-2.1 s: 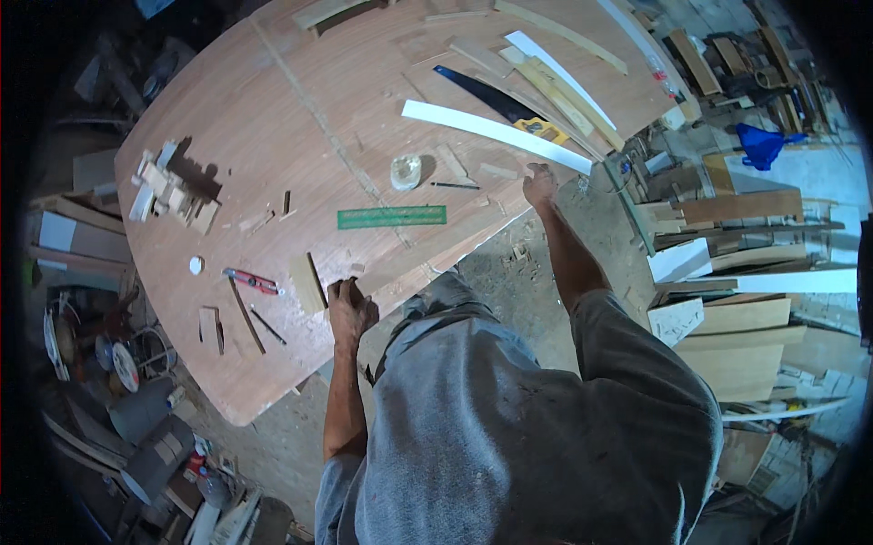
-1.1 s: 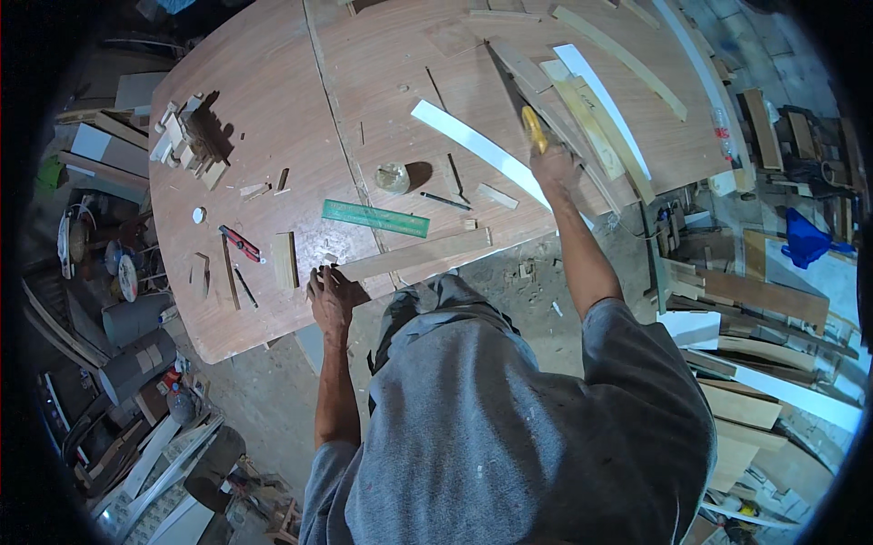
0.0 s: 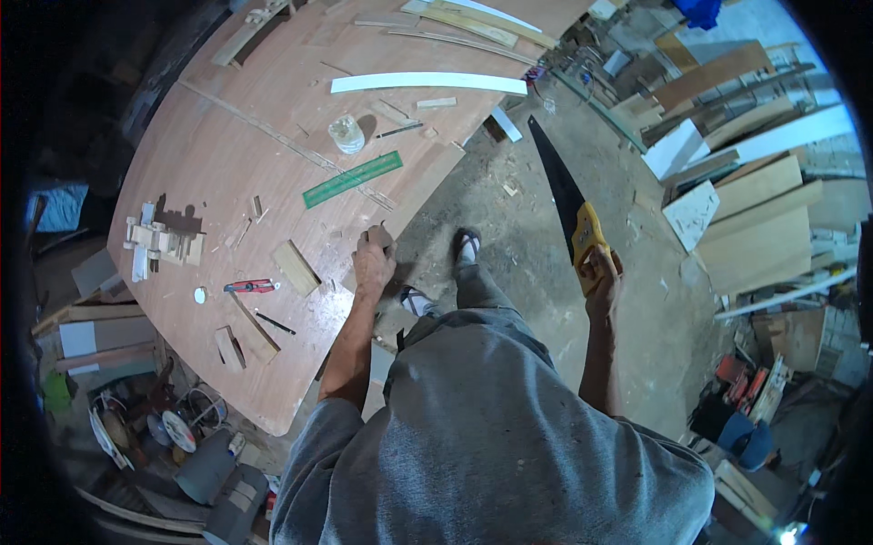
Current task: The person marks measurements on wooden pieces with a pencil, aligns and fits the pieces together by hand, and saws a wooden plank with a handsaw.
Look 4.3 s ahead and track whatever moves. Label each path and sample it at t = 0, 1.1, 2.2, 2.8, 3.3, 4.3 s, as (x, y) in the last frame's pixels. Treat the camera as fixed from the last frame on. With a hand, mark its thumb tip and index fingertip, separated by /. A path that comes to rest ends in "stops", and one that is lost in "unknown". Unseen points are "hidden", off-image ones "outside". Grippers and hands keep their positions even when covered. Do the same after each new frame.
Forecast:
handsaw with yellow handle: (573, 211) (595, 293) (514, 466) (454, 515) (458, 531) (317, 452)
long thin wooden plank: (409, 204) (442, 314) (462, 378) (463, 436) (414, 457) (282, 401)
left hand: (393, 248)/(376, 229) (458, 365)/(433, 353) (451, 407)/(445, 386) (454, 460)/(456, 438) (404, 456)/(408, 447) (230, 366)/(231, 364)
right hand: (600, 247)/(595, 252) (588, 266)/(589, 270) (509, 442)/(507, 439) (447, 484)/(444, 482) (455, 503)/(459, 499) (345, 436)/(351, 431)

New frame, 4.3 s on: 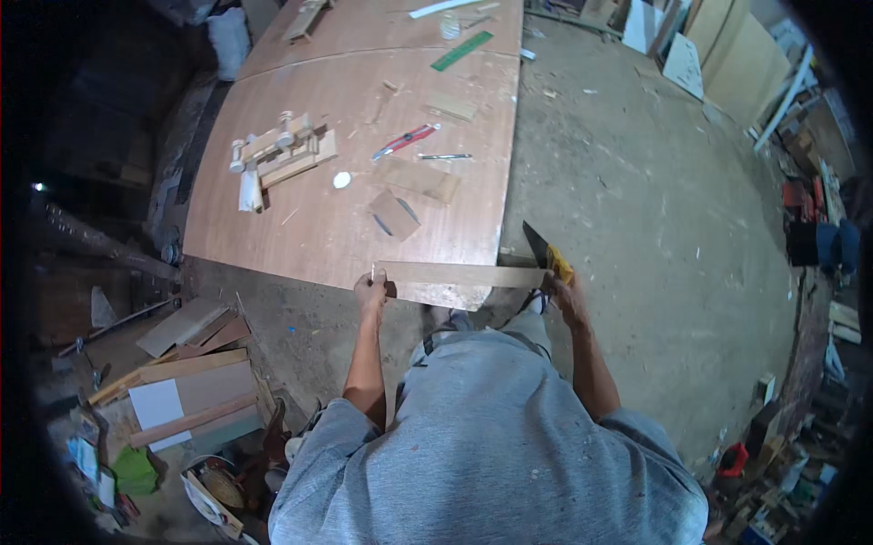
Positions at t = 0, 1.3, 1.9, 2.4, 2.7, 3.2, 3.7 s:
handsaw with yellow handle: (544, 253) (521, 240) (582, 277) (555, 309) (547, 335) (515, 329) (515, 325)
long thin wooden plank: (461, 274) (424, 251) (423, 247) (430, 246) stops
left hand: (381, 269)/(379, 274) (429, 265)/(431, 239) (470, 264)/(472, 239) (482, 262)/(478, 239) stops
right hand: (549, 273)/(550, 269) (511, 263)/(521, 258) (584, 322)/(579, 322) (556, 358)/(556, 354) (529, 394)/(543, 382) (503, 387)/(516, 373) (505, 376)/(510, 364)

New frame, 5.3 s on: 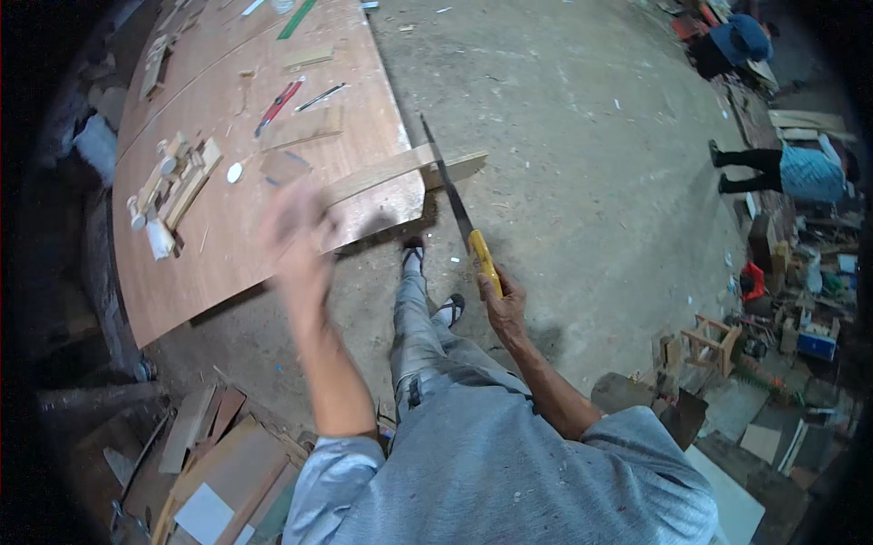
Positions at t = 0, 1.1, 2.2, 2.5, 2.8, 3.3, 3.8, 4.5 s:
handsaw with yellow handle: (464, 221) (427, 216) (437, 210) (435, 202) (436, 204) (435, 211) (438, 214) (442, 223)
left hand: (303, 209)/(300, 198) (402, 168)/(380, 156) (409, 158)/(390, 149) stops
right hand: (482, 276)/(486, 260) (445, 281)/(454, 256) (457, 265)/(459, 249) (457, 253)/(456, 239) (458, 256)/(459, 239) (458, 260)/(460, 244) (460, 259)/(462, 242) (458, 269)/(462, 248)

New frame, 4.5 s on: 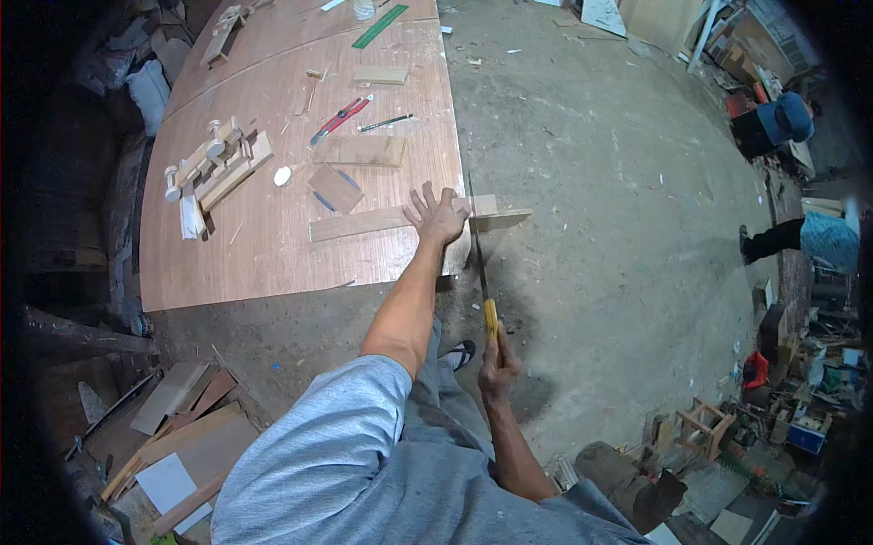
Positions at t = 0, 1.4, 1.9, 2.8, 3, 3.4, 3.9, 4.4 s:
handsaw with yellow handle: (484, 283) (481, 247) (481, 253) (484, 269) (482, 254) (482, 231) (483, 207) (481, 216)
long thin wooden plank: (400, 217) (399, 215) (399, 216) (398, 207) (400, 208) (397, 189) (400, 181) (393, 186)
left hand: (464, 213)/(450, 195) (464, 204)/(448, 192) (464, 203)/(448, 192) (461, 201)/(447, 186) (462, 201)/(449, 187) (463, 180)/(448, 168) stops
right hand: (489, 331)/(498, 312) (483, 297)/(498, 276) (485, 299)/(495, 281) (488, 319)/(500, 299) (486, 311)/(497, 291) (490, 289)/(502, 268) (492, 264)/(502, 246) (486, 261)/(499, 240)

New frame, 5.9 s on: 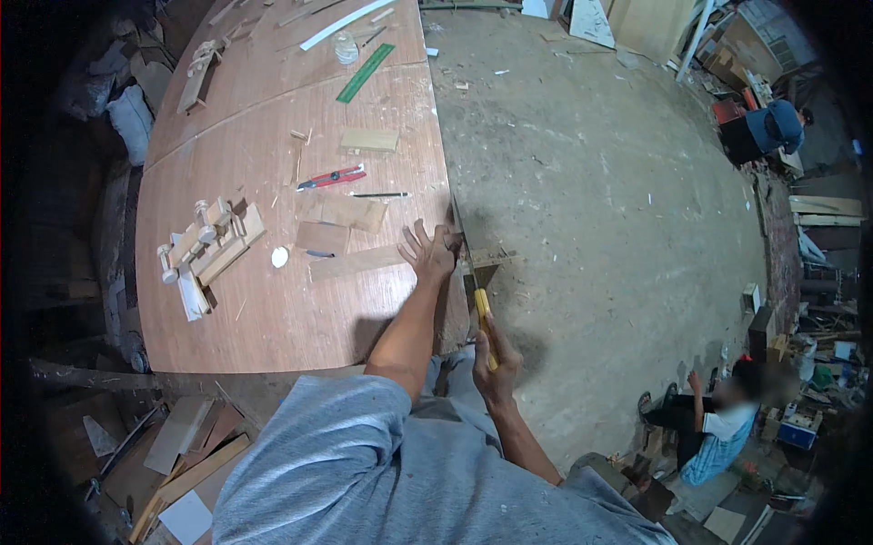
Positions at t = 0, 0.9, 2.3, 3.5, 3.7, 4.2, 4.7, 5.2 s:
handsaw with yellow handle: (476, 281) (473, 264) (473, 270) (470, 223) (464, 245) (467, 225) (466, 252) (468, 211)
right hand: (481, 326)/(489, 306) (476, 320)/(491, 295) (471, 317)/(487, 291) (469, 265)/(478, 245) (461, 286)/(467, 266) (469, 267)/(478, 251) (473, 287)/(482, 268) (475, 248)/(480, 235)

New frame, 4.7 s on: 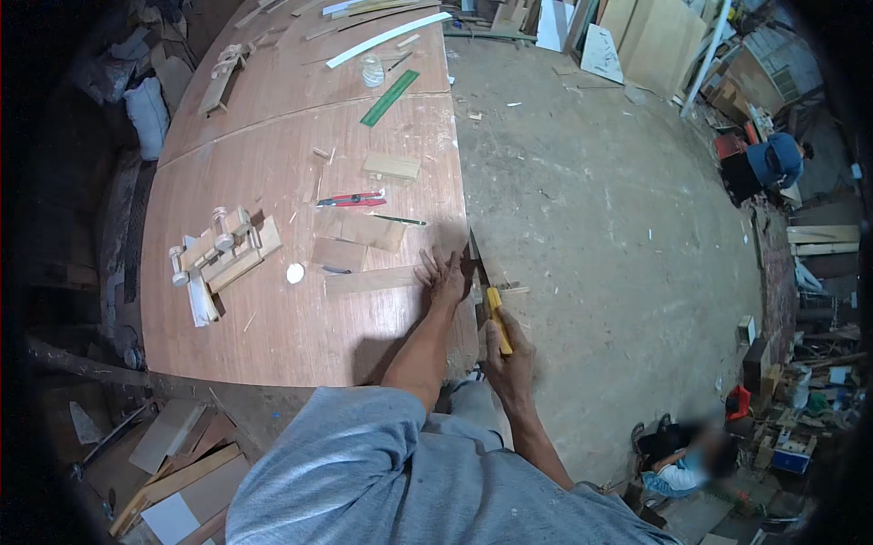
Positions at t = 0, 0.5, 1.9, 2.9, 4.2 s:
handsaw with yellow handle: (487, 283) (490, 245) (494, 253) (487, 279) (497, 247)
left hand: (463, 260)/(457, 247) (471, 270)/(467, 256) (471, 263)/(465, 246) (469, 264)/(457, 250) (481, 262)/(469, 248)
right hand: (492, 316)/(500, 299) (495, 279)/(500, 267) (489, 282)/(500, 271) (491, 305)/(502, 290) (500, 265)/(501, 259)

